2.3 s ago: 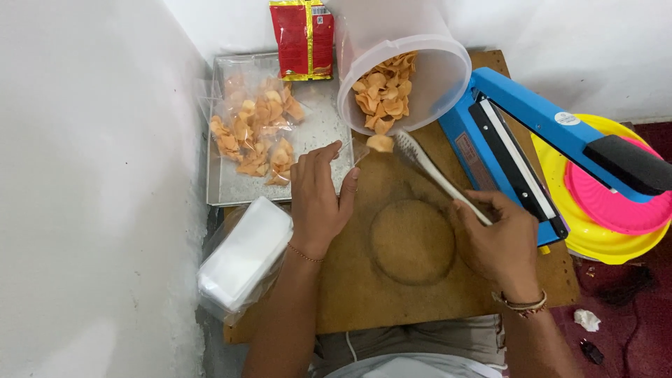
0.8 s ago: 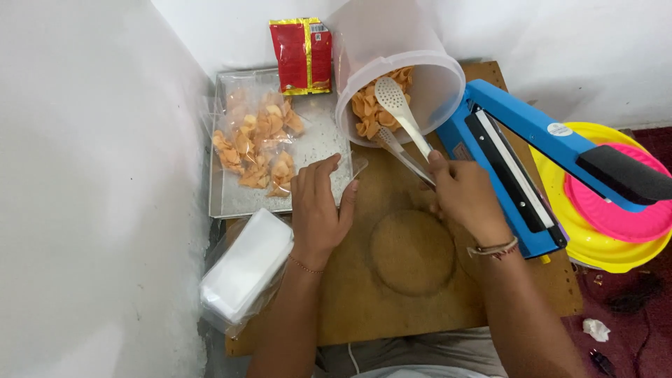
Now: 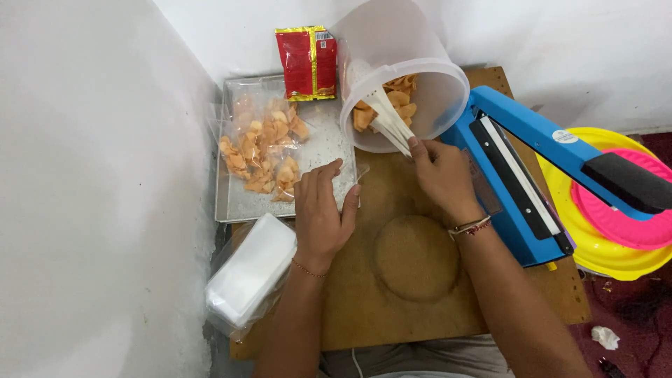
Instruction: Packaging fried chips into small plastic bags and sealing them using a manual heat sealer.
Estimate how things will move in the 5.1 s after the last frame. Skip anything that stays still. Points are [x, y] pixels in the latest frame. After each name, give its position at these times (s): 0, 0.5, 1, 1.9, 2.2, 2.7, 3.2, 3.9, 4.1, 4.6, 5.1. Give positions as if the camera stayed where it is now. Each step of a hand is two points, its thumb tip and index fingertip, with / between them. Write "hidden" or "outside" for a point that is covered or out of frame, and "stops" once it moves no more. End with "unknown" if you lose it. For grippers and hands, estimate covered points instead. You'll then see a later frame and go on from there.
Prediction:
metal tongs with perforated tips: [391, 121] [390, 113] [405, 118] [401, 135] [405, 138] [418, 141] [419, 141] [425, 148] [445, 183] [424, 189] [414, 196]
small clear plastic bag: [348, 181] [347, 180] [348, 180] [347, 179] [348, 179] [346, 176] [346, 175] [344, 175] [349, 178] [377, 204] [374, 207]
left hand: [356, 186]/[341, 162] [356, 185]/[340, 162] [356, 185]/[340, 162] [357, 184]/[341, 161] [357, 185]/[341, 162] [358, 185]/[336, 159] [358, 184]/[335, 158] [357, 183]/[334, 158] [360, 186]/[339, 161] [382, 221]/[376, 181] [381, 219]/[376, 182]
right hand: [417, 136]/[410, 160] [415, 128]/[409, 144] [430, 134]/[422, 164] [420, 153]/[420, 157] [431, 153]/[420, 169] [446, 148]/[423, 164] [447, 151]/[431, 164] [452, 172]/[454, 169] [485, 218]/[480, 217] [456, 213]/[454, 213] [453, 216]/[449, 221]

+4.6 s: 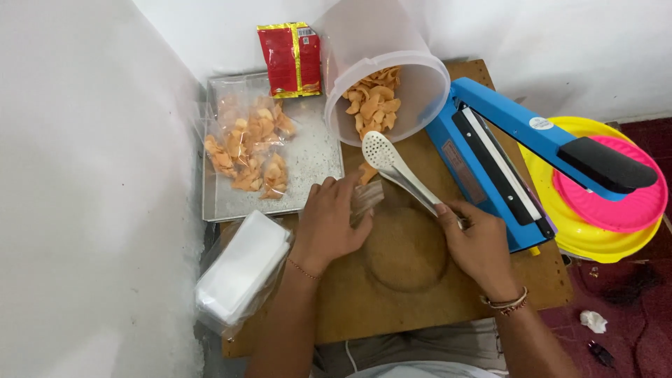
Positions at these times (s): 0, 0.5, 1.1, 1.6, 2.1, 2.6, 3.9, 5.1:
metal tongs with perforated tips: [410, 181] [400, 188] [394, 190] [407, 191] [432, 171] [409, 122] [397, 131] [423, 139]
small clear plastic bag: [363, 197] [361, 201] [342, 188] [333, 186] [321, 178] [312, 169] [338, 170] [336, 171]
oblong orange chip: [366, 172] [356, 176] [351, 174] [357, 162] [380, 134] hidden hidden hidden
left hand: [369, 214]/[362, 174] [368, 212]/[362, 176] [349, 204]/[338, 169] [345, 196]/[327, 161] [322, 183]/[313, 155] [312, 173]/[301, 162] [326, 170]/[325, 168] [324, 169]/[322, 167]
right hand: [441, 203]/[440, 204] [438, 207]/[435, 212] [430, 208]/[422, 217] [443, 213]/[431, 224] [469, 195]/[459, 206] [418, 142]/[443, 128] [429, 136]/[434, 181] [459, 146]/[443, 178]

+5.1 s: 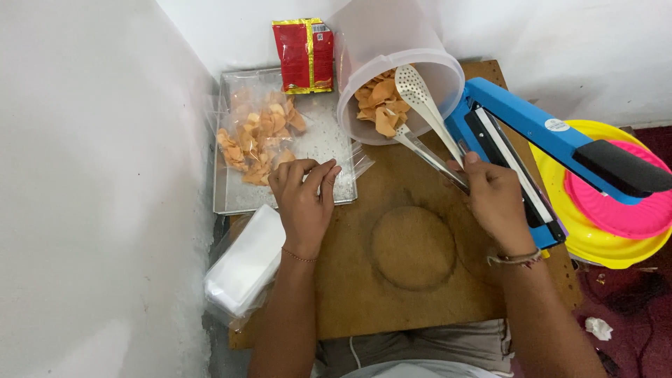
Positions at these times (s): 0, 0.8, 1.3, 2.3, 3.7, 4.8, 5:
metal tongs with perforated tips: [436, 139] [451, 175] [456, 180] [447, 179] [420, 187] [419, 169] [418, 163]
small clear plastic bag: [348, 168] [345, 166] [345, 167] [359, 178] [374, 211] [373, 206] [370, 205]
small clump of curled orange chips: [386, 121] [382, 156] [382, 165] [393, 178] [402, 205] [384, 204] [371, 203]
left hand: [336, 165]/[334, 164] [332, 168]/[336, 162] [332, 169]/[336, 161] [345, 174]/[350, 168] [386, 224]/[378, 209] [396, 226]/[387, 181] [396, 221]/[384, 175]
right hand: [472, 147]/[454, 178] [497, 194]/[473, 196] [506, 195]/[475, 200] [511, 194]/[494, 214] [464, 181]/[519, 209] [439, 143]/[531, 157] [442, 133]/[541, 163]

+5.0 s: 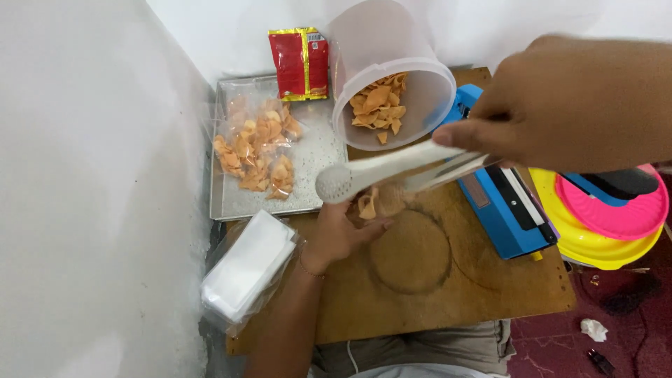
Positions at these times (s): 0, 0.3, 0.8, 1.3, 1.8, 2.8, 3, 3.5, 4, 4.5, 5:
metal tongs with perforated tips: [412, 165] [452, 129] [430, 163] [400, 130] [390, 122] [406, 129] [422, 140] [457, 188] [453, 193] [453, 195] [466, 195]
small clear plastic bag: [366, 207] [353, 195] [314, 179] [314, 183] [314, 186] [318, 183] [321, 182] [342, 187] [341, 187] [343, 188] [351, 199]
small clump of curled orange chips: [368, 205] [353, 194] [310, 179] [312, 184] [311, 188] [315, 184] [318, 182] [335, 189] [336, 191] [338, 191] [342, 201]
small bunch of orange chips: hidden hidden hidden hidden hidden [353, 111] [366, 123] [378, 163] [375, 179] [375, 185] [381, 194]
left hand: [392, 222]/[380, 177] [376, 205]/[363, 185] [329, 180]/[313, 158] [333, 184]/[311, 157] [333, 184]/[311, 157] [337, 179]/[314, 149] [342, 181]/[318, 150] [355, 193]/[341, 158] [354, 202]/[346, 164] [355, 205]/[349, 164] [355, 218]/[361, 178]
right hand: [435, 136]/[529, 164] [511, 97]/[550, 150] [461, 177]/[468, 206] [428, 139]/[433, 182] [416, 131]/[413, 173] [435, 141]/[408, 157] [456, 154]/[436, 179] [507, 207]/[478, 224] [507, 209]/[491, 242] [508, 208]/[495, 240] [522, 196]/[492, 217]

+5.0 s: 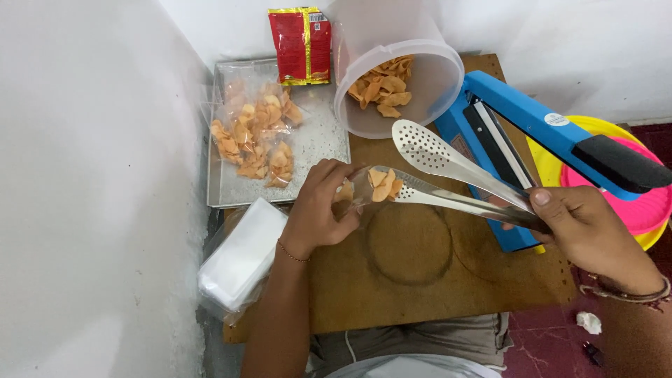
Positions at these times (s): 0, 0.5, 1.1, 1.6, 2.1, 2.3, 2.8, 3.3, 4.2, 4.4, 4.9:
metal tongs with perforated tips: [472, 187] [469, 189] [476, 216] [441, 201] [427, 187] [429, 188] [446, 171] [435, 153] [420, 131] [409, 118] [398, 114]
small clear plastic bag: [354, 189] [354, 193] [382, 222] [389, 225] [384, 218] [385, 218] [373, 208] [298, 187] [309, 176] [307, 174] [319, 175]
small bunch of orange chips: [384, 185] [383, 193] [406, 226] [409, 222] [398, 214] [393, 214] [374, 205] [301, 185] [316, 182] [312, 180] [325, 181]
left hand: [357, 209]/[364, 168] [355, 215]/[367, 172] [379, 240]/[376, 218] [393, 243]/[396, 193] [391, 231]/[395, 189] [391, 229]/[392, 188] [391, 219]/[392, 191] [269, 170]/[300, 136] [292, 157]/[305, 146] [285, 157]/[305, 142] [317, 161]/[319, 155]
right hand: [532, 189]/[499, 210] [534, 192]/[505, 211] [559, 216]/[538, 250] [491, 189]/[527, 220] [468, 161]/[543, 205] [474, 160]/[535, 200] [497, 133]/[543, 180] unknown

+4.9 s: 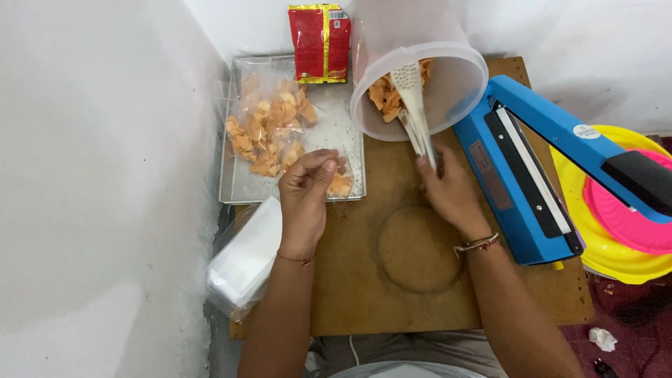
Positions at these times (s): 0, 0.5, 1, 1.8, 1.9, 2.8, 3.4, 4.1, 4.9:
small clear plastic bag: [332, 176] [343, 187] [367, 194] [387, 196] [392, 194] [372, 189] [370, 192] [359, 189] [375, 188]
small bunch of orange chips: [337, 184] [347, 193] [367, 198] [387, 207] [392, 206] [373, 193] [373, 195] [368, 194] [382, 192]
left hand: [330, 162]/[332, 157] [332, 162]/[330, 141] [365, 180]/[360, 168] [393, 190]/[384, 162] [393, 190]/[391, 178] [370, 175]/[360, 154] [365, 177]/[356, 169] [359, 174]/[355, 168] [378, 176]/[381, 179]
right hand: [423, 158]/[427, 149] [423, 164]/[442, 134] [378, 204]/[382, 190] [396, 188]/[400, 189] [402, 187]/[405, 188] [380, 205]/[380, 182] [387, 190]/[378, 187] [376, 199]/[374, 183] [378, 200]/[379, 183]

